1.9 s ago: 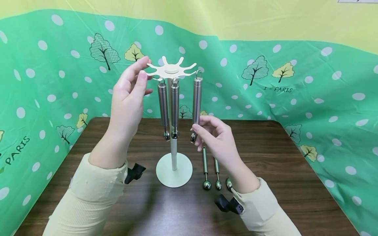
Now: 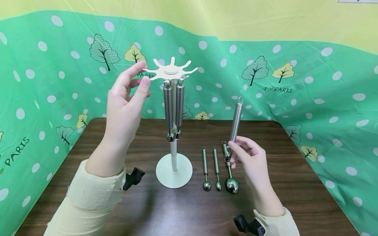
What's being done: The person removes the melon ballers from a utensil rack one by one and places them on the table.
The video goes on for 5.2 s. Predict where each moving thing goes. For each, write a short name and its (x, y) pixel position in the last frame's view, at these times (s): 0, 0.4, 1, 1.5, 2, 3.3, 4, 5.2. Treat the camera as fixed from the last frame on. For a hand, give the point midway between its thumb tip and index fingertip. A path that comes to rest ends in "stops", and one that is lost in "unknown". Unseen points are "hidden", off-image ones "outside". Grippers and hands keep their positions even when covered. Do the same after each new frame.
small steel melon baller: (235, 129) (242, 132) (248, 137) (250, 143) (249, 151) (240, 161) (238, 163) (237, 163)
right hand: (237, 142) (245, 144) (253, 148) (256, 154) (255, 160) (249, 168) (247, 169) (249, 164)

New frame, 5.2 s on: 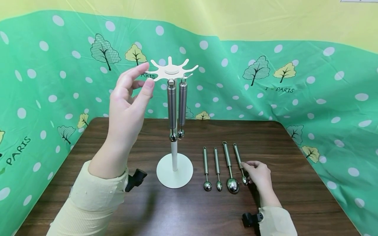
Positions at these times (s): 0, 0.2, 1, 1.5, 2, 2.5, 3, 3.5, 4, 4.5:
small steel melon baller: (182, 108) (182, 108) (182, 108) (182, 108) (182, 108) (182, 108) (182, 108) (182, 108) (184, 108) (190, 109)
left hand: (155, 73) (155, 73) (157, 74) (158, 73) (151, 69) (152, 62) (155, 63) (155, 64) stops
right hand: (250, 164) (250, 159) (239, 145) (229, 138) (221, 133) (211, 127) (198, 127) (190, 126) (188, 128) (194, 128)

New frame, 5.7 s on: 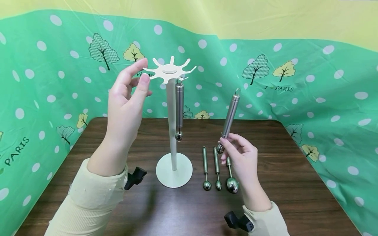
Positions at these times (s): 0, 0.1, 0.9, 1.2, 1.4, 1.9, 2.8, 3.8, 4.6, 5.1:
small steel melon baller: (229, 121) (232, 122) (246, 133) (249, 137) (251, 138) (253, 146) (253, 154) (251, 159) (250, 161) (249, 162)
right hand: (228, 138) (231, 139) (247, 146) (251, 149) (253, 151) (257, 157) (260, 163) (260, 168) stops

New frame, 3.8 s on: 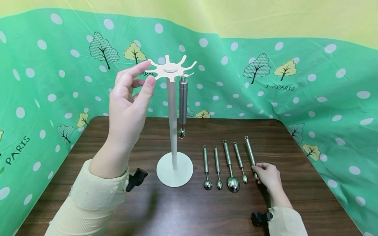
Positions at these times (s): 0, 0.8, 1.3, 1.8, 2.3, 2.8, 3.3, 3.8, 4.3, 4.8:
right hand: (261, 167) (261, 168) (261, 168) (261, 168) (262, 165) (256, 153) (246, 147) (234, 147) (225, 144) (218, 142)

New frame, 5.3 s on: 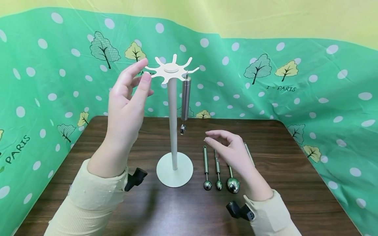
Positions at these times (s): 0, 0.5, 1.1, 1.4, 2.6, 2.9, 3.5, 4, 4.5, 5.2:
small steel melon baller: (185, 104) (185, 104) (186, 104) (186, 105) (198, 105) (207, 107) (224, 121) (236, 129) (244, 134) (256, 139)
right hand: (211, 138) (205, 124) (193, 120) (191, 122) (200, 121) (207, 121) (225, 134) (237, 142) (246, 146) (259, 150)

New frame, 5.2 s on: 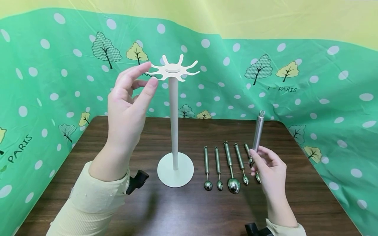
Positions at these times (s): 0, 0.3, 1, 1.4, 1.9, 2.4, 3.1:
small steel melon baller: (257, 139) (262, 142) (270, 147) (271, 152) (269, 155) (267, 157) (266, 161)
left hand: (158, 72) (157, 73) (152, 75) (146, 80) (141, 89) (138, 102) (143, 128)
right hand: (259, 150) (265, 152) (275, 156) (276, 160) (276, 163) (276, 165) (275, 169)

